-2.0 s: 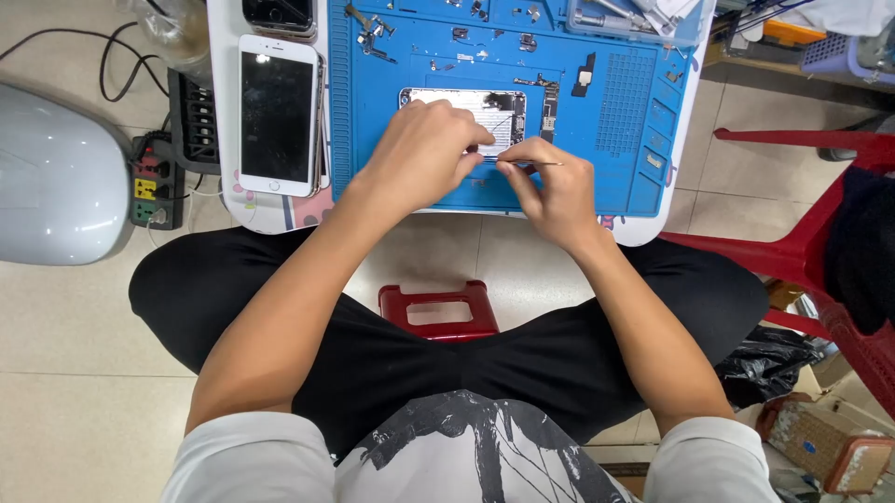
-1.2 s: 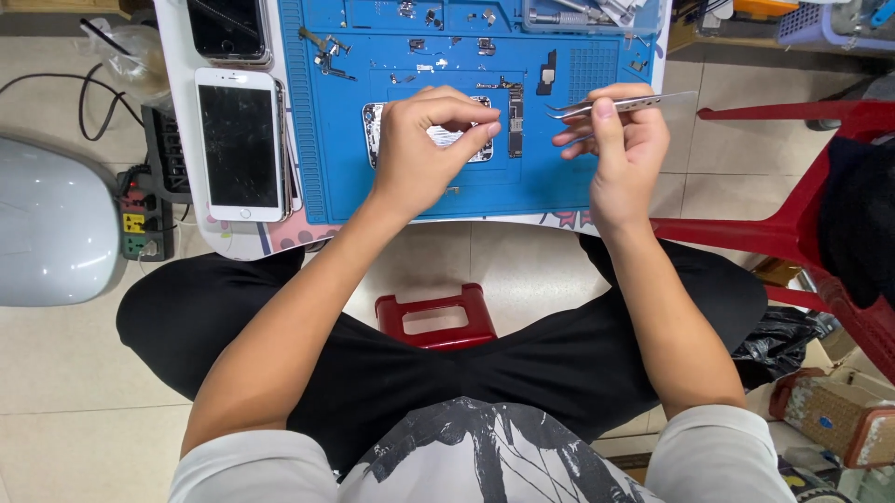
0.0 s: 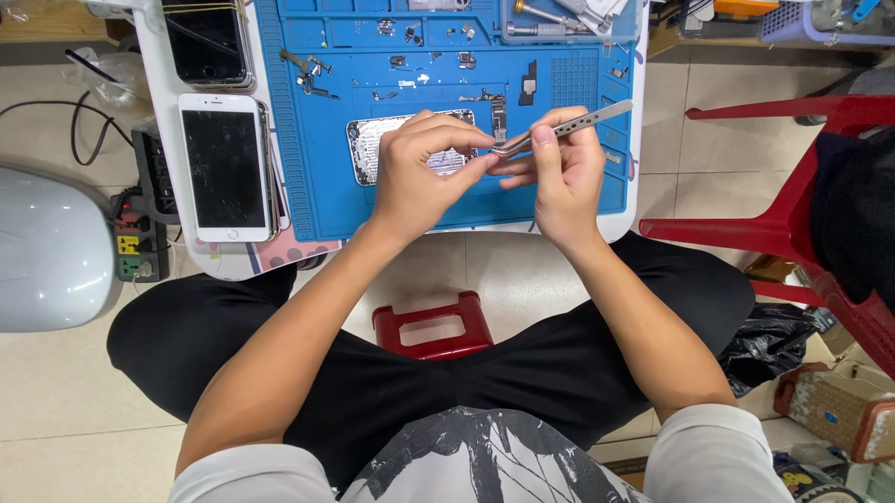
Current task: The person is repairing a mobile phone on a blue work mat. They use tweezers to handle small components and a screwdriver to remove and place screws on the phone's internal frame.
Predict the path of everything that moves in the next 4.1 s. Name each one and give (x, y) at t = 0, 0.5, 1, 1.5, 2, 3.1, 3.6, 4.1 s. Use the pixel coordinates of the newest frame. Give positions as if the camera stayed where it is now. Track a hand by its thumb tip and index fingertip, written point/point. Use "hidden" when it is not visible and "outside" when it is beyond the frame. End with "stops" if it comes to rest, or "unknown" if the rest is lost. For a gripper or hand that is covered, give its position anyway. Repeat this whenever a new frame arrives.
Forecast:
metal tweezers: (565, 129) (548, 126) (502, 139) (511, 140) (536, 128) (554, 135) (549, 138) (547, 121)
left hand: (489, 152)/(495, 143) (406, 141)/(417, 129) (377, 168)/(350, 162) (387, 178)/(376, 172) (421, 151)/(420, 153) (485, 158)/(480, 133) (478, 159)/(484, 143) (452, 168)/(460, 135)
right hand: (544, 129)/(537, 130) (516, 127)/(513, 125) (473, 147)/(477, 152) (483, 143)/(480, 148) (505, 131)/(498, 129) (526, 134)/(521, 132) (517, 137)/(514, 140) (522, 119)/(514, 126)

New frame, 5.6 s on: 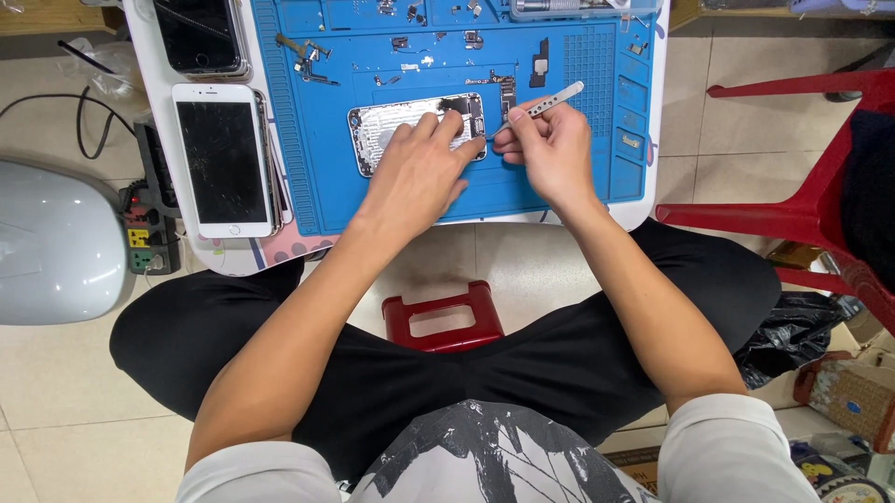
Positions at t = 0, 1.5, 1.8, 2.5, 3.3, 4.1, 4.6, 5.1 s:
metal tweezers: (538, 108) (535, 105) (525, 109) (517, 120) stops
left hand: (458, 181)/(474, 147) (472, 189)/(478, 147) (476, 190)/(478, 138) (477, 192)/(477, 136) (468, 192)/(478, 144) (472, 180)/(471, 139) (463, 181)/(475, 143) (468, 174)/(474, 138)
right hand: (515, 112)/(509, 112) (514, 111)/(506, 112) (504, 111)/(501, 124) (498, 120)/(495, 127) (499, 124)/(495, 122) (501, 118)/(502, 126) (501, 124)/(495, 123) (501, 121)/(499, 130)

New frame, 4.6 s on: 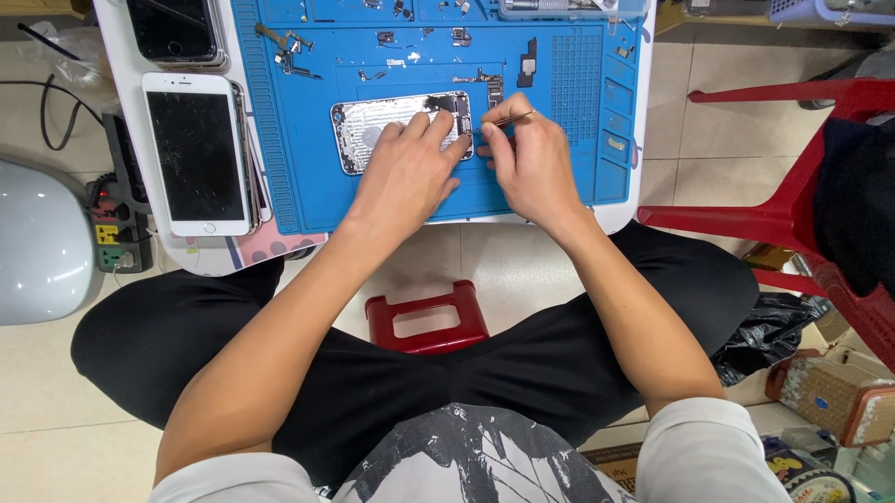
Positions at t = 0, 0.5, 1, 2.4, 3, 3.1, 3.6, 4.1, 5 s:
metal tweezers: (506, 123) (506, 121) (494, 129) (503, 130) (551, 115) (546, 115) (518, 145) (497, 155) (494, 154)
left hand: (450, 181)/(462, 142) (455, 174)/(461, 137) (455, 169)/(454, 143) (468, 163)/(465, 137) (469, 160)/(464, 131) (468, 160)/(462, 131) (460, 162)/(459, 143) stops
right hand: (490, 123)/(484, 123) (489, 121)/(487, 129) (483, 133)/(484, 133) (488, 131)/(487, 136) (521, 114)/(511, 110) (525, 119)/(516, 88) (510, 144)/(503, 136) (497, 152)/(489, 153) (500, 152)/(490, 150)

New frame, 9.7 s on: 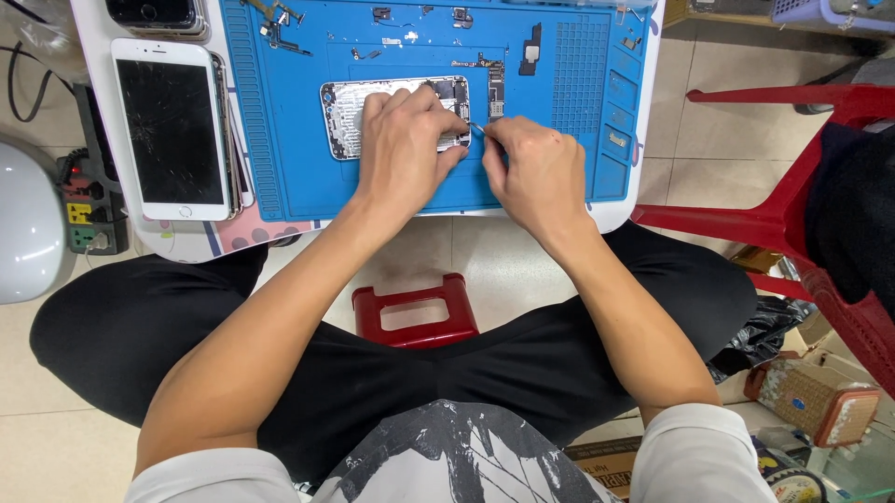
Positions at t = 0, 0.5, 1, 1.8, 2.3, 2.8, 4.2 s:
metal tweezers: (491, 138) (490, 139) (520, 123) (552, 118) (560, 102) (490, 166) (445, 150)
left hand: (467, 152)/(464, 126) (466, 153)/(464, 121) (466, 153)/(463, 126) (466, 152)/(462, 123) (465, 151)/(463, 122) (390, 115)/(402, 98) (376, 119)/(378, 131)
right hand: (493, 138)/(489, 136) (494, 140)/(489, 141) (511, 120)/(507, 111) (535, 98)/(553, 90) (526, 99)/(528, 84) (455, 170)/(461, 158) (410, 155)/(411, 158)

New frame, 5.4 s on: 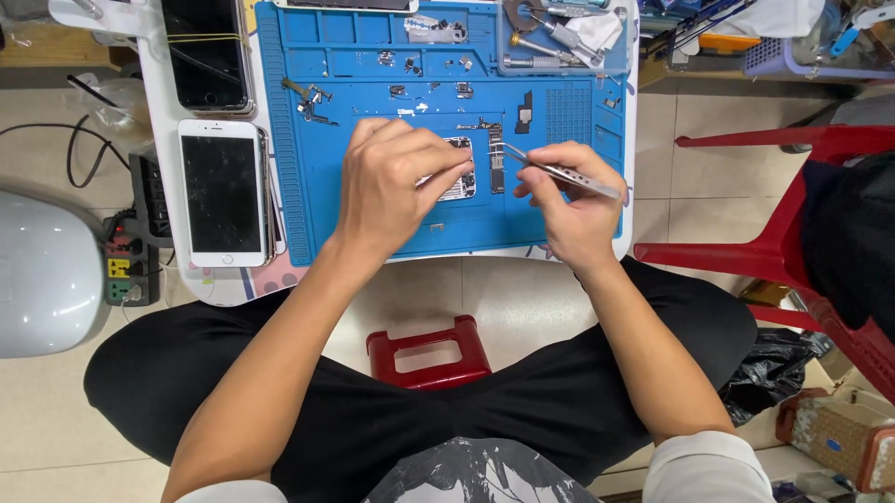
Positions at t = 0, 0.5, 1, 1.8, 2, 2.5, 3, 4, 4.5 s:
metal tweezers: (562, 175) (551, 189) (529, 191) (531, 189) (531, 189) (534, 188) (537, 184) (518, 192) (516, 191)
left hand: (465, 160)/(469, 161) (458, 159)/(466, 158) (455, 162)/(467, 160) (465, 173)/(481, 165) (460, 173)/(482, 163) (461, 169)/(477, 167) (463, 159)/(460, 157) (449, 198)/(453, 189) (449, 196)/(458, 186)
right hand: (523, 167)/(531, 159) (513, 176)/(517, 175) (494, 180)/(496, 179) (494, 179)/(496, 178) (493, 177)/(494, 178) (496, 178)/(498, 179) (508, 173)/(508, 171) (493, 184)/(490, 182) (491, 183)/(489, 181)

